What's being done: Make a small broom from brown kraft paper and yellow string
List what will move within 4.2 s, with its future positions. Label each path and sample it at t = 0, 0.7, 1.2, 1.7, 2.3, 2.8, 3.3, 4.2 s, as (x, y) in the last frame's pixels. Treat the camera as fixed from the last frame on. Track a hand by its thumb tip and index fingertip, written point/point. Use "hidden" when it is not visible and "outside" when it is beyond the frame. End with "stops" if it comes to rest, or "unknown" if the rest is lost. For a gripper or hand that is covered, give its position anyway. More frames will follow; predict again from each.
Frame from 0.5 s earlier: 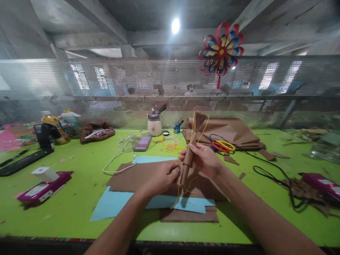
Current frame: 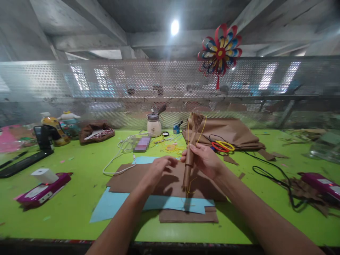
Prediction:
brown kraft paper broom with yellow string: (190, 153) (183, 164) (176, 158) (176, 154) (179, 155) (167, 152) (166, 155) (160, 159)
left hand: (173, 162)/(178, 165) (186, 163)/(190, 160) (181, 159)/(182, 157) (179, 159)/(179, 154) (184, 162)/(184, 155) (172, 155)/(171, 149) (172, 157)/(169, 152) (164, 158)/(163, 156)
right hand: (190, 146)/(189, 149) (178, 160)/(178, 164) (181, 155)/(185, 167) (181, 162)/(183, 168) (184, 163)/(187, 168) (176, 166)/(171, 160) (171, 166)/(167, 157) (212, 152)/(206, 154)

